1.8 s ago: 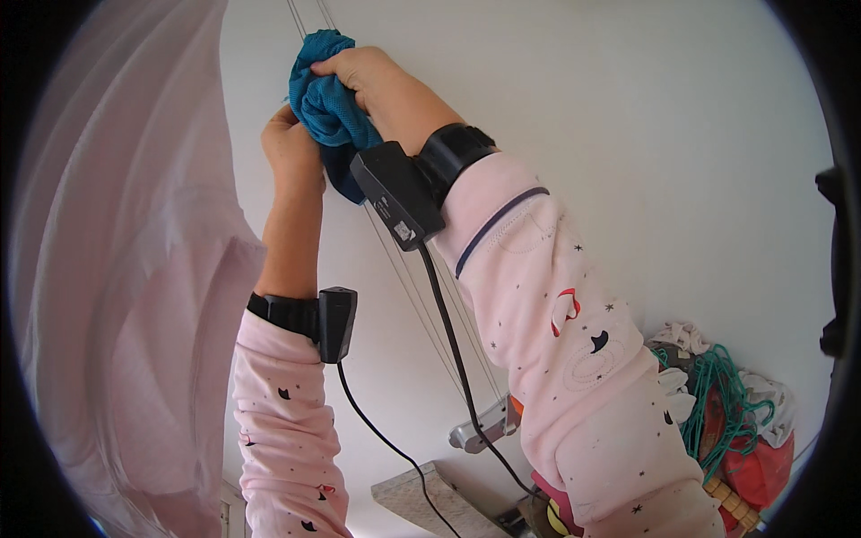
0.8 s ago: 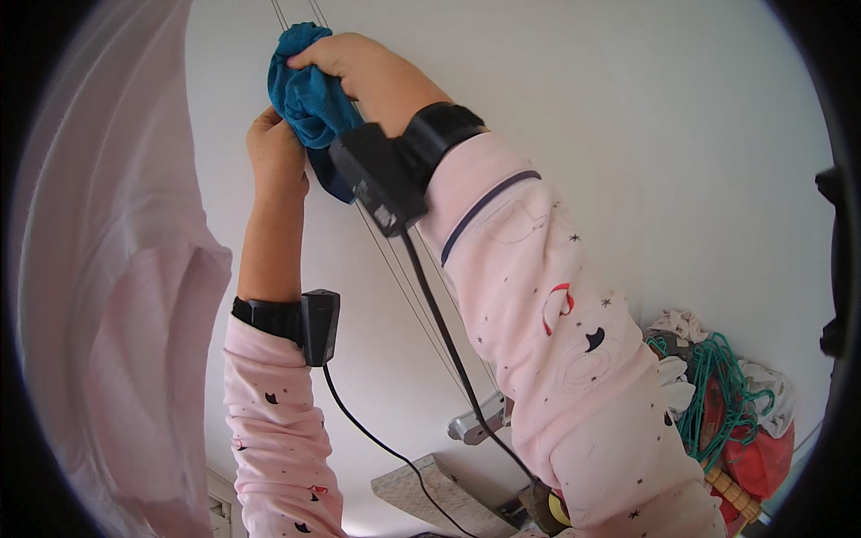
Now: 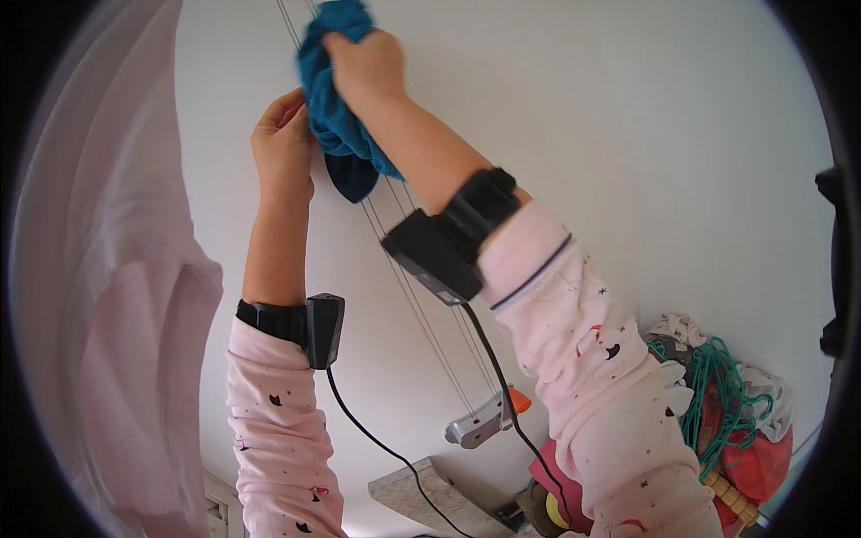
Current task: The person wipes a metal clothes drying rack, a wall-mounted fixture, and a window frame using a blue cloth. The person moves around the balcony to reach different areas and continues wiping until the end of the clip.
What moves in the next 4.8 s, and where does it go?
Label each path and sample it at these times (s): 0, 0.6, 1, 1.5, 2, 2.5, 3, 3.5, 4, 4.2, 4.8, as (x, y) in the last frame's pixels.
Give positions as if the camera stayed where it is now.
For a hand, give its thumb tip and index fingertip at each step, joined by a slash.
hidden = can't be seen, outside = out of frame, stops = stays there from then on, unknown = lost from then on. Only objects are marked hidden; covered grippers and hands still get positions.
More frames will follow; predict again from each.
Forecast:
blue cloth: (336, 105) (323, 112) (349, 113) (316, 91) (320, 117) (337, 129) (662, 359) (655, 486) outside outside outside
left hand: (312, 101)/(310, 92) (317, 112)/(320, 101) (315, 99)/(311, 91) (317, 109)/(315, 96) (316, 121)/(312, 110) (312, 111)/(309, 98) (389, 268)/(386, 236) (549, 491)/(558, 477) outside outside outside
right hand: (329, 40)/(337, 50) (293, 94)/(323, 77) (328, 56)/(345, 66) (290, 48)/(304, 54) (316, 58)/(324, 66) (294, 87)/(315, 73) (688, 311)/(627, 307) (660, 464)/(622, 457) (553, 533)/(547, 525) outside outside

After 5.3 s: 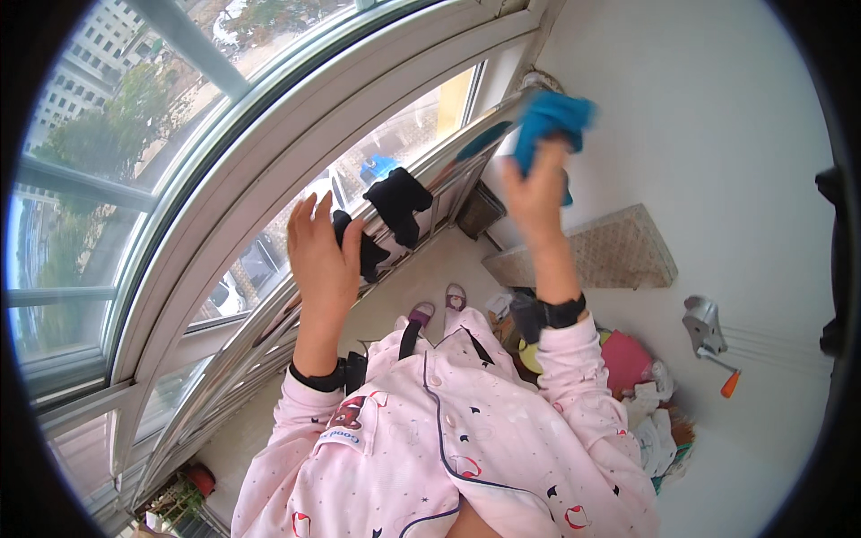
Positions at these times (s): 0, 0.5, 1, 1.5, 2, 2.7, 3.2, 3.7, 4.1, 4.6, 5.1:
blue cloth: (552, 128) (500, 103) (516, 116) (523, 104) (456, 183) (544, 164) (519, 286) (431, 281) (443, 326) (537, 374) (596, 491)
pair of black socks: (383, 219) (383, 219) (383, 219) (383, 219) (390, 216) (398, 212) (397, 222) (378, 231) (387, 284) (573, 320) (635, 473)
left hand: (355, 223)/(330, 196) (337, 230)/(297, 217) (338, 223)/(304, 218) (333, 218)/(306, 204) (422, 193)/(373, 127) (397, 191)/(353, 172) (398, 175)/(366, 172) (344, 183)/(348, 194) (390, 246)/(391, 244) (575, 287)/(582, 268) (545, 279)/(546, 278)
right hand: (505, 162)/(532, 139) (473, 137)/(473, 111) (493, 109)/(495, 97) (576, 83)/(540, 78) (482, 166)/(458, 139) (566, 167)/(562, 136) (518, 242)/(501, 209) (409, 229)/(412, 232) (392, 314)/(398, 290) (544, 328)/(534, 326) (636, 498)/(624, 490)

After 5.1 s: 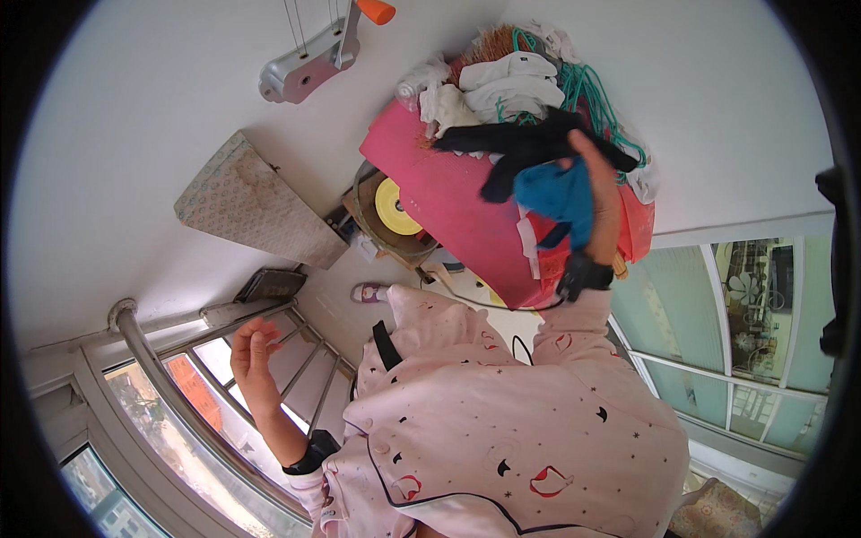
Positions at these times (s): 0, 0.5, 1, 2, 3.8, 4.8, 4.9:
blue cloth: (556, 198) (462, 250) (251, 438) hidden hidden hidden hidden
pair of black socks: (531, 145) (573, 152) hidden hidden hidden hidden hidden
left hand: (256, 332)/(261, 320) (264, 348)/(262, 329) (215, 460)/(209, 454) outside outside outside outside
right hand: (577, 136)/(564, 150) (455, 213)/(441, 197) (248, 414)/(240, 419) unknown

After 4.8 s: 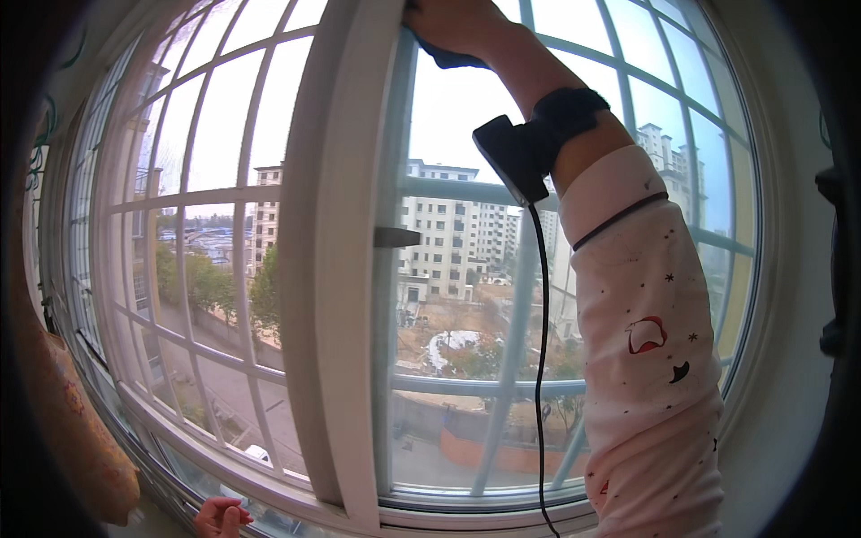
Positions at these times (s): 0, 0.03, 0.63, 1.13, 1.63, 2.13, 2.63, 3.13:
blue cloth: (447, 51) (449, 55) (660, 55) (752, 140) (697, 94) (468, 66) (507, 75) (728, 149)
left hand: (234, 507)/(236, 501) (239, 508)/(242, 502) (325, 534)/(328, 529) outside/(357, 535) (316, 536)/(320, 530) outside/(282, 534) (308, 531)/(314, 528) (328, 535)/(332, 531)
right hand: (410, 10)/outside (414, 13)/(420, 0) (637, 51)/(631, 37) (735, 120)/(735, 117) (669, 73)/(672, 64) (441, 24)/(456, 11) (486, 53)/(491, 27) (714, 122)/(720, 112)

